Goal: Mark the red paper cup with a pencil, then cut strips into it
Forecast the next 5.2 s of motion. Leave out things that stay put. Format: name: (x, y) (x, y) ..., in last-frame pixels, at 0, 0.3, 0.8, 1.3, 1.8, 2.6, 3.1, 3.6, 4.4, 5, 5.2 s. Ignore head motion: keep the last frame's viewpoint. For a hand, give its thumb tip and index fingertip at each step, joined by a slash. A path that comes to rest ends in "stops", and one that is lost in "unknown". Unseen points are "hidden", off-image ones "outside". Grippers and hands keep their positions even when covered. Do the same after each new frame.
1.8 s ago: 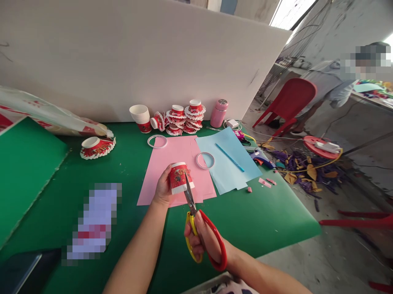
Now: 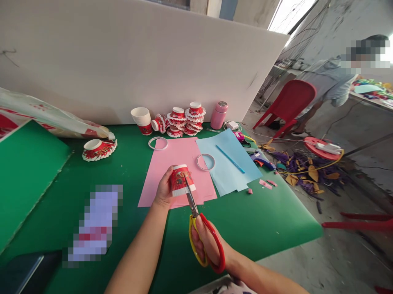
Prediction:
scissors with red and yellow handles: (196, 217) (197, 217) (197, 216) (197, 217) (197, 218) (197, 217) (196, 219) (224, 204) (215, 186) (210, 175) (209, 177)
right hand: (199, 212)/(195, 238) (198, 213)/(195, 238) (198, 214)/(195, 237) (199, 215)/(194, 238) (199, 214)/(196, 239) (199, 216)/(198, 239) (197, 220)/(192, 238) (214, 210)/(224, 218) unknown

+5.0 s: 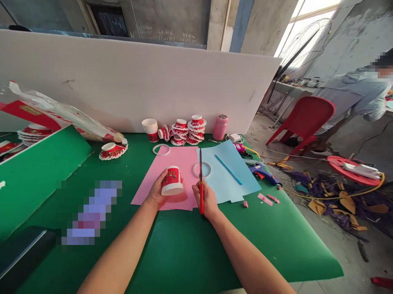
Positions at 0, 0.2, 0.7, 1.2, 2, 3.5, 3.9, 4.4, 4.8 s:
scissors with red and yellow handles: (201, 181) (200, 183) (204, 180) (190, 171) (195, 173) (193, 221) (189, 220) (186, 216) (185, 216)
left hand: (168, 170)/(177, 171) (169, 170)/(177, 170) (166, 169)/(173, 166) (161, 166)/(167, 165) (163, 164)/(170, 165) (166, 165)/(172, 164) (170, 167)/(174, 167) stops
right hand: (193, 186)/(196, 191) (194, 186)/(197, 192) (195, 180)/(198, 195) (182, 174)/(189, 184) (187, 176)/(194, 186) (196, 216)/(186, 245) (190, 213)/(182, 245) (186, 209)/(177, 240) (186, 211)/(176, 238)

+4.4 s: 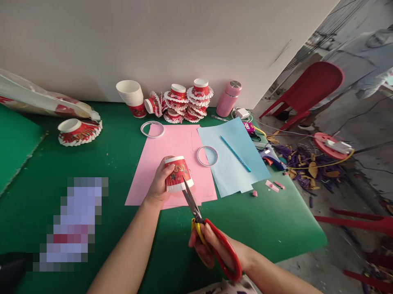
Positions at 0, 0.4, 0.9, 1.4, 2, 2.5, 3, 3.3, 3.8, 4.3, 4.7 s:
right hand: (205, 221)/(192, 246) (204, 222)/(190, 245) (204, 224)/(189, 246) (203, 222)/(188, 244) (203, 221)/(188, 243) (202, 220)/(187, 242) (201, 220)/(187, 242) (202, 220)/(187, 242) (201, 220)/(185, 243) stops

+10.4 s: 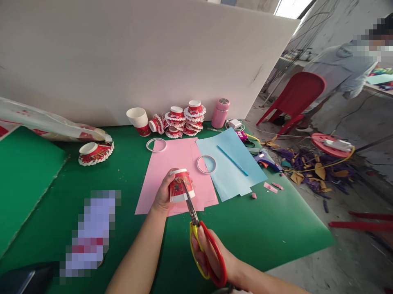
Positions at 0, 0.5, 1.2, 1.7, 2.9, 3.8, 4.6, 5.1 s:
red paper cup: (181, 185) (182, 186) (183, 185) (176, 178) (178, 180) (183, 185) stops
scissors with red and yellow handles: (196, 225) (197, 224) (198, 224) (202, 231) (212, 236) (200, 228) stops
left hand: (177, 172)/(179, 172) (177, 173)/(179, 172) (177, 172)/(182, 170) (165, 167)/(174, 165) (171, 170)/(180, 168) (179, 176)/(181, 172) stops
right hand: (199, 222)/(194, 247) (199, 223)/(193, 247) (196, 224)/(201, 253) (198, 236)/(207, 253) (214, 234)/(206, 259) (202, 224)/(191, 248) stops

